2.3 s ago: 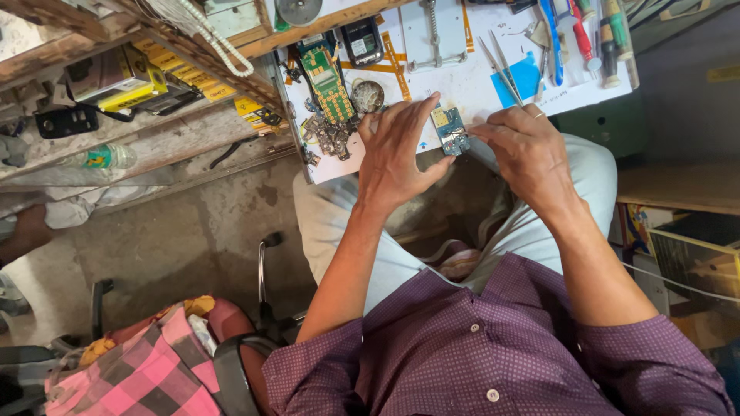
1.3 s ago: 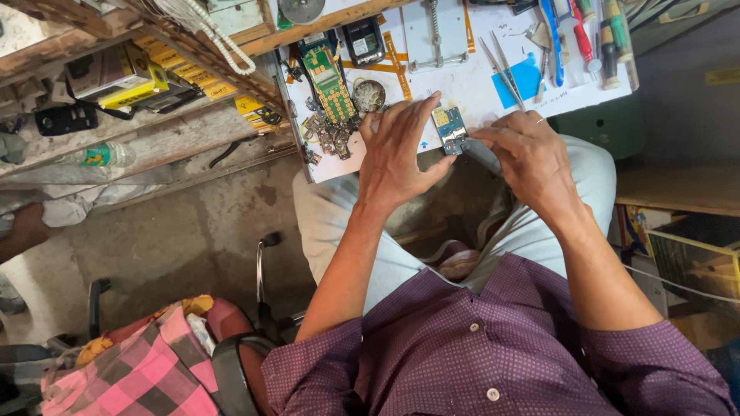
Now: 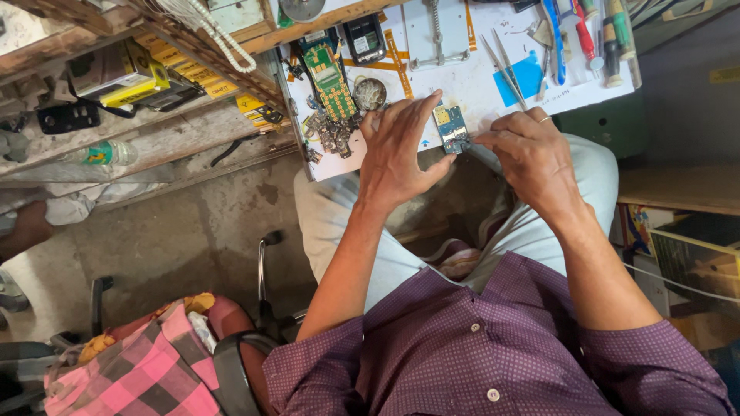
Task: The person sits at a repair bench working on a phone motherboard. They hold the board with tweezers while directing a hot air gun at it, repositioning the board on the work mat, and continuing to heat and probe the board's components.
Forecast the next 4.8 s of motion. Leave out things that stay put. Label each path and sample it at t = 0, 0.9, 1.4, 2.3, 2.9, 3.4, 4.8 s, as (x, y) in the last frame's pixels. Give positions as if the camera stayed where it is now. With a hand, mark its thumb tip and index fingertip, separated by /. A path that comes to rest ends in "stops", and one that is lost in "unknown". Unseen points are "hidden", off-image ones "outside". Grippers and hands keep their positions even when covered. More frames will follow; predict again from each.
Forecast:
thin metal pick: (467, 140) (462, 131) (460, 126) (465, 131) (483, 131) (483, 112) (370, 94)
left hand: (450, 161)/(435, 91) (449, 162)/(436, 92) (450, 160)/(436, 92) (449, 160)/(435, 92) (448, 159)/(433, 90) (441, 151)/(428, 89) (383, 109)/(330, 47)
right hand: (493, 146)/(478, 138) (482, 135)/(471, 127) (490, 130)/(469, 126) (486, 132)/(472, 126) (502, 143)/(498, 128) (495, 133)/(492, 125) (380, 104)/(376, 88)

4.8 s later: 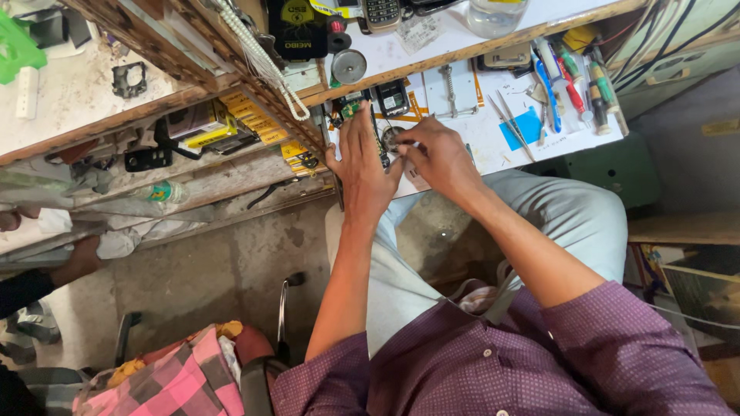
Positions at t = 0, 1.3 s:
thin metal pick: (394, 141) (374, 128)
left hand: (404, 155)/(362, 104) (412, 197)/(402, 188)
right hand: (402, 151)/(398, 138) (460, 291)/(455, 274)

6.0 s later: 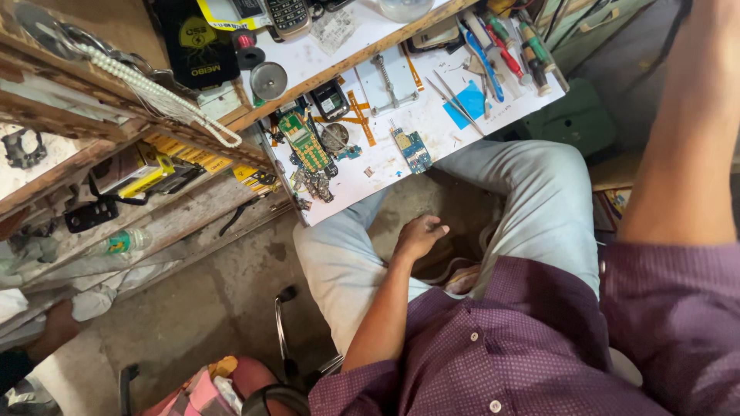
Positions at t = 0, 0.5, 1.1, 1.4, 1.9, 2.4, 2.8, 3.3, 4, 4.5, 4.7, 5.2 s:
small blue phone motherboard: (413, 150) (413, 150) (413, 150) (413, 150) (413, 150) (413, 150) (413, 150) (407, 154) (402, 155) (411, 157) (418, 162) (429, 174)
yellow and black hot air gun: hidden (584, 126) (444, 228) (437, 235) (430, 238) (434, 227) (463, 207) (463, 173) (454, 166) (462, 169) (468, 174) (478, 180)
metal circuit board holder: (386, 80) (386, 80) (386, 80) (386, 80) (386, 80) (386, 80) (386, 80) (386, 80) (381, 81) (386, 88) (392, 105) (397, 125)
left hand: (451, 226)/(439, 217) (443, 237)/(434, 235) (365, 235)/(339, 196) (394, 228)/(369, 185) (392, 232)/(370, 189) (398, 235)/(379, 193) (379, 184)/(362, 157) (407, 190)/(389, 128) (368, 117)/(364, 103) (378, 128)/(377, 121) (388, 146)/(386, 140) (394, 168)/(392, 162)
right hand: outside (553, 165)/(558, 124) (434, 245)/(437, 221) (431, 251)/(426, 224) (431, 247)/(421, 224) (430, 244)/(423, 221) (442, 213)/(449, 204) (430, 178)/(444, 176) (419, 173)/(435, 169) (427, 176)/(442, 171) (434, 180)/(449, 175) (446, 190)/(458, 183)

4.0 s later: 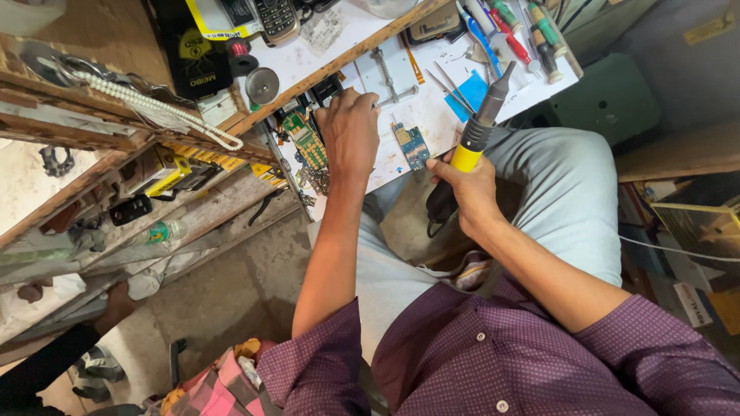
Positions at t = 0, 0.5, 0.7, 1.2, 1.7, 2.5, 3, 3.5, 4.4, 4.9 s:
small blue phone motherboard: (413, 147) (420, 150) (427, 155) (436, 168) stops
yellow and black hot air gun: (466, 157) (474, 160) (480, 165) (491, 172) (491, 170) (510, 187) (497, 178) (487, 182) (483, 164) (468, 170)
metal tweezers: (456, 92) (456, 92) (456, 92) (456, 92) (456, 92) (456, 92) (455, 79) (455, 65) (422, 233) (390, 213)
metal circuit board holder: (385, 74) (388, 83) (392, 100) (397, 120) (396, 123) stops
left hand: (378, 110)/(373, 95) (386, 121)/(385, 114) (396, 139)/(394, 134) (402, 161)/(399, 155) (399, 167)/(398, 160) (402, 163)/(398, 145) (451, 100)/(459, 99) (431, 70)/(441, 58) (412, 231)/(408, 219) (384, 214)/(382, 207)
right hand: (430, 165)/(446, 161) (438, 169)/(454, 163) (445, 172)/(461, 167) (457, 183)/(470, 176) (457, 183)/(470, 175) (489, 191)/(497, 179) (482, 182)/(487, 169) (473, 186)/(477, 172) (466, 168)/(474, 156) (453, 179)/(452, 166)

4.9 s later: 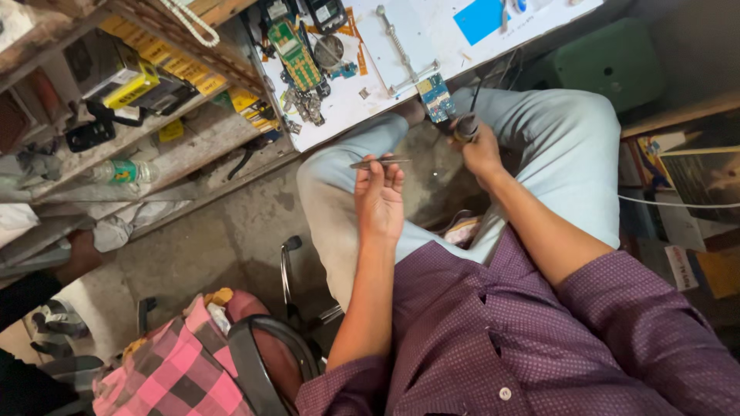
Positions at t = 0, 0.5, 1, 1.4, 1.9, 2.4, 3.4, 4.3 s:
yellow and black hot air gun: (465, 129) (435, 135) (442, 135) (440, 133) (435, 135) (456, 130) (548, 74) outside
metal tweezers: (380, 162) (377, 161) (384, 165) (375, 163) (387, 159) (386, 150) (546, 99) (497, 151)
left hand: (374, 168)/(372, 161) (374, 169)/(364, 165) (382, 172)/(372, 168) (373, 169)/(367, 164) (381, 171)/(375, 173) (389, 163)/(392, 149) (570, 87)/(522, 103) (527, 148)/(516, 144)
right hand: (447, 138)/(448, 123) (427, 146)/(425, 135) (431, 145)/(429, 131) (425, 146)/(428, 132) (422, 148)/(423, 135) (437, 137)/(447, 118) (537, 139)/(565, 123) outside

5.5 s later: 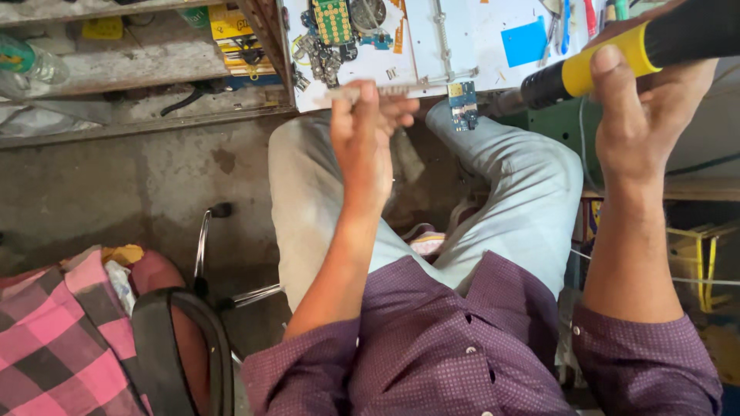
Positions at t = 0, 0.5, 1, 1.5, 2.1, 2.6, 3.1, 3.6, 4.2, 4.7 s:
yellow and black hot air gun: (607, 60) (583, 65) (572, 66) (564, 66) (564, 60) (565, 60) (562, 58) (571, 52) (559, 54) (549, 55)
metal tweezers: (372, 92) (391, 116) (393, 116) (385, 115) stops
left hand: (367, 91)/(374, 83) (399, 117)/(394, 106) (404, 119)/(395, 105) (397, 115)/(389, 104) stops
right hand: (605, 67)/(636, 42) (575, 69)/(614, 41) (562, 70)/(597, 41) (555, 71)/(594, 40) (555, 67)/(591, 36) (558, 64)/(602, 36) (555, 66)/(599, 33) (562, 58)/(607, 26) (552, 55)/(590, 27) (537, 53)/(572, 32)

